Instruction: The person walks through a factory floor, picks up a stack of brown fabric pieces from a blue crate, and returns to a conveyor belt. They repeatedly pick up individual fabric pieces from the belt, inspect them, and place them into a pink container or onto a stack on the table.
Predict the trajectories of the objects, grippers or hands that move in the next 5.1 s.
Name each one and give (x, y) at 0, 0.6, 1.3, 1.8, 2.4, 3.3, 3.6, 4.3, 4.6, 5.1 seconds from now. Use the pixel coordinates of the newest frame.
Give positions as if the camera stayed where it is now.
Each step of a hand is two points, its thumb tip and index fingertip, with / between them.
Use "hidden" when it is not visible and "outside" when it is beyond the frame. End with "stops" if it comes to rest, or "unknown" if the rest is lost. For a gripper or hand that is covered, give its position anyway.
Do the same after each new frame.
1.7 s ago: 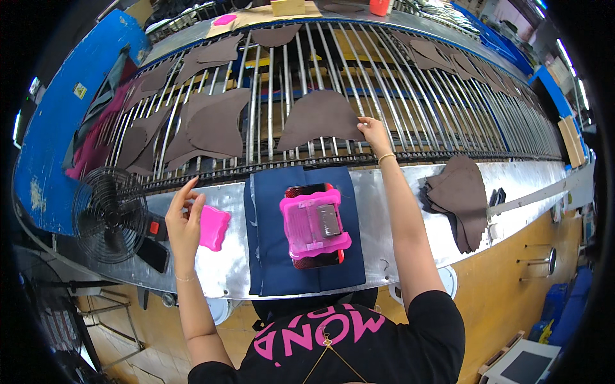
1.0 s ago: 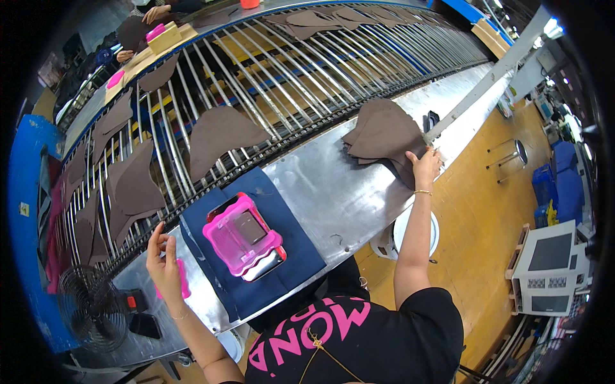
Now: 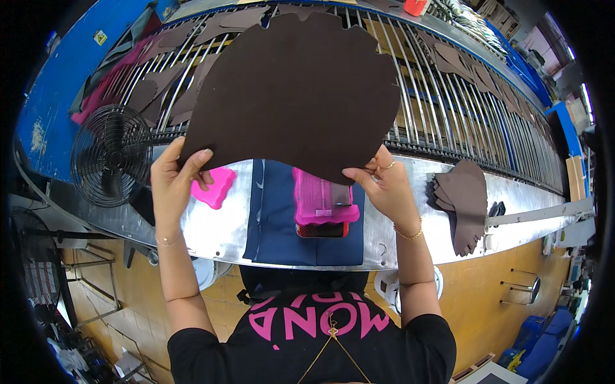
brown scalloped fabric piece: (298, 96) (381, 162) (482, 115) (315, 69) (299, 77) stops
brown scalloped fabric piece: (465, 194) (465, 194) (465, 194) (465, 194) (475, 189) (487, 128) (328, 96) (344, 141) (430, 179) (443, 96)
left hand: (205, 150)/(208, 146) (285, 175)/(285, 170) (390, 94)/(393, 87) (228, 120)/(211, 87) (221, 155)/(204, 129) (279, 151)/(253, 105) (233, 152)/(228, 131) (250, 179)/(247, 175) (335, 183)/(333, 175) (402, 65)/(406, 60)
right hand: (346, 171)/(357, 158) (400, 204)/(402, 200) (501, 162)/(509, 156) (348, 93)/(353, 85) (459, 177)/(473, 177) (479, 188)/(493, 166) (386, 168)/(406, 132) (378, 190)/(381, 185) (425, 217)/(428, 220) (464, 137)/(474, 120)

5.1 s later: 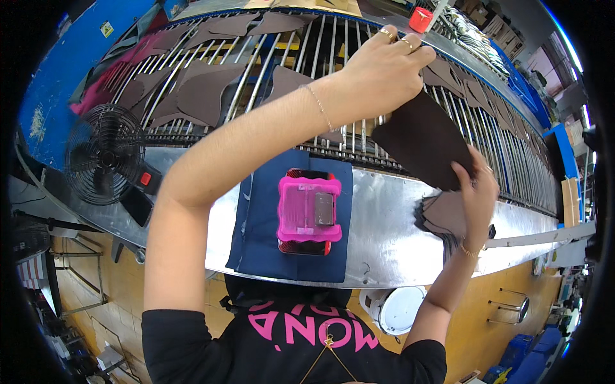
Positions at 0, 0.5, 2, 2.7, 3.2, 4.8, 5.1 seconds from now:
brown scalloped fabric piece: (426, 139) (320, 73) (293, 84) stops
brown scalloped fabric piece: (447, 211) (447, 211) (448, 132) (288, 133) (388, 215) (246, 63) (235, 59)
left hand: (400, 85)/(404, 80) (237, 126)/(237, 96) (275, 174)/(265, 134) (189, 175)/(189, 169) (328, 200)/(327, 191) (240, 71)/(244, 79) (224, 82)/(229, 89)
right hand: (459, 163)/(471, 145) (333, 99)/(335, 88) (477, 209)/(481, 194) (336, 204)/(342, 200) (428, 239)/(430, 232) (463, 225)/(466, 221) (459, 240)/(469, 245)

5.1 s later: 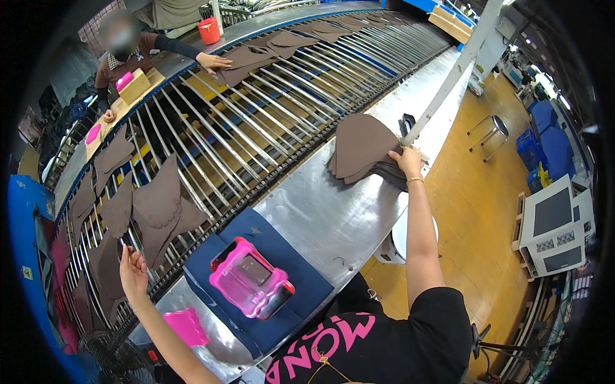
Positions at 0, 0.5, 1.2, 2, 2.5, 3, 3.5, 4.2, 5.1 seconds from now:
brown scalloped fabric piece: (363, 144) (329, 132) (174, 274) (335, 176) (164, 187) (158, 213) (143, 242) stops
brown scalloped fabric piece: hidden hidden (359, 151) (359, 151) (359, 151) (365, 142) (346, 147) (173, 227) (333, 187)
left hand: (123, 245)/(131, 246) (187, 263)/(175, 241) (155, 340)/(150, 335) (288, 225)/(274, 214) (159, 213)/(151, 204) (144, 225)/(144, 236) (164, 232)/(157, 224) (147, 338)/(143, 332) (265, 253)/(258, 246)
right hand: (390, 155)/(403, 148) (384, 137)/(376, 126) (255, 261)/(248, 256) (407, 158)/(404, 148) (395, 139)/(398, 129) (395, 151)/(409, 144) (399, 128)/(391, 118) (251, 262)/(244, 252) (377, 184)/(372, 176)

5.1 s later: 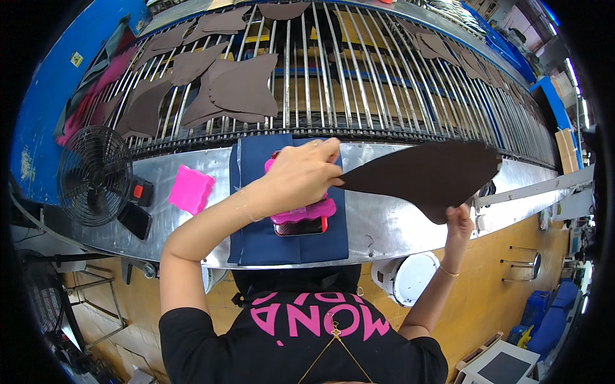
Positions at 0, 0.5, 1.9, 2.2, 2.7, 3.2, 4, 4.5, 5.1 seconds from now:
brown scalloped fabric piece: (432, 175) (356, 81) (330, 91) stops
brown scalloped fabric piece: (452, 175) (452, 175) (453, 117) (306, 72) (276, 132) (399, 185) (367, 67) (312, 86) (302, 87)
left hand: (335, 179)/(334, 170) (211, 142)/(206, 117) (241, 154)/(240, 140) (219, 144)/(203, 113) (177, 181)/(178, 179) (306, 181)/(304, 175) (227, 110)/(216, 86) (179, 169)/(166, 150) (221, 158)/(209, 133)
right hand: (446, 207)/(447, 198) (397, 110)/(399, 102) (485, 171)/(487, 155) (379, 148)/(381, 127) (330, 177)/(330, 170) (413, 209)/(414, 206) (397, 97)/(404, 91) (348, 96)/(358, 94) (458, 200)/(467, 204)

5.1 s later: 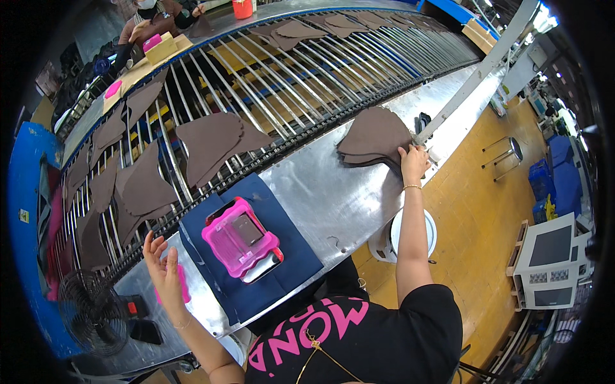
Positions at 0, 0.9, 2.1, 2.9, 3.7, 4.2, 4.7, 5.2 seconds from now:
brown scalloped fabric piece: (375, 134) (291, 86) (271, 181) (250, 119) (183, 149) stops
brown scalloped fabric piece: hidden (361, 145) (361, 145) (361, 145) (361, 145) (378, 135) (376, 136) (178, 160)
left hand: (171, 248)/(151, 232) (191, 234)/(156, 212) (211, 241)/(208, 237) (229, 92)/(226, 90) (154, 251)/(130, 242) (161, 246)/(138, 237) (166, 253)/(140, 244) (179, 229)/(146, 214)
right hand: (400, 149)/(411, 147) (386, 113)/(386, 95) (321, 191)/(321, 187) (284, 139)/(282, 119) (231, 140)/(240, 137) (401, 151)/(414, 149) (401, 150)/(411, 140) (307, 148)/(300, 125)

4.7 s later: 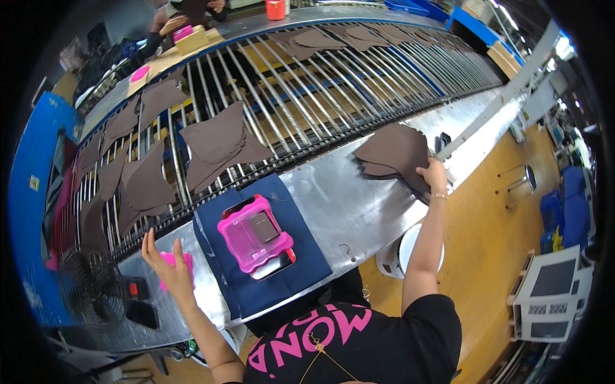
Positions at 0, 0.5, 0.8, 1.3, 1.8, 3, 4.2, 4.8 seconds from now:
brown scalloped fabric piece: (396, 151) (211, 149) (154, 208) (232, 208) (352, 151) (156, 138) (160, 140) hidden
brown scalloped fabric piece: hidden (343, 193) (343, 193) (343, 193) hidden (343, 144) (401, 151) (207, 141)
left hand: (176, 240)/(152, 229) (195, 219)/(163, 199) (144, 257)/(144, 254) (200, 246)/(198, 244) (299, 203)/(291, 169) (164, 160)/(159, 165) (169, 210)/(169, 209) (172, 212)/(169, 201)
right hand: (418, 167)/(429, 159) (332, 156)/(327, 132) (259, 210)/(249, 186) (312, 204)/(310, 199) (427, 162)/(426, 157) (383, 137)/(382, 133) (423, 174)/(432, 161) (296, 170)/(284, 150)

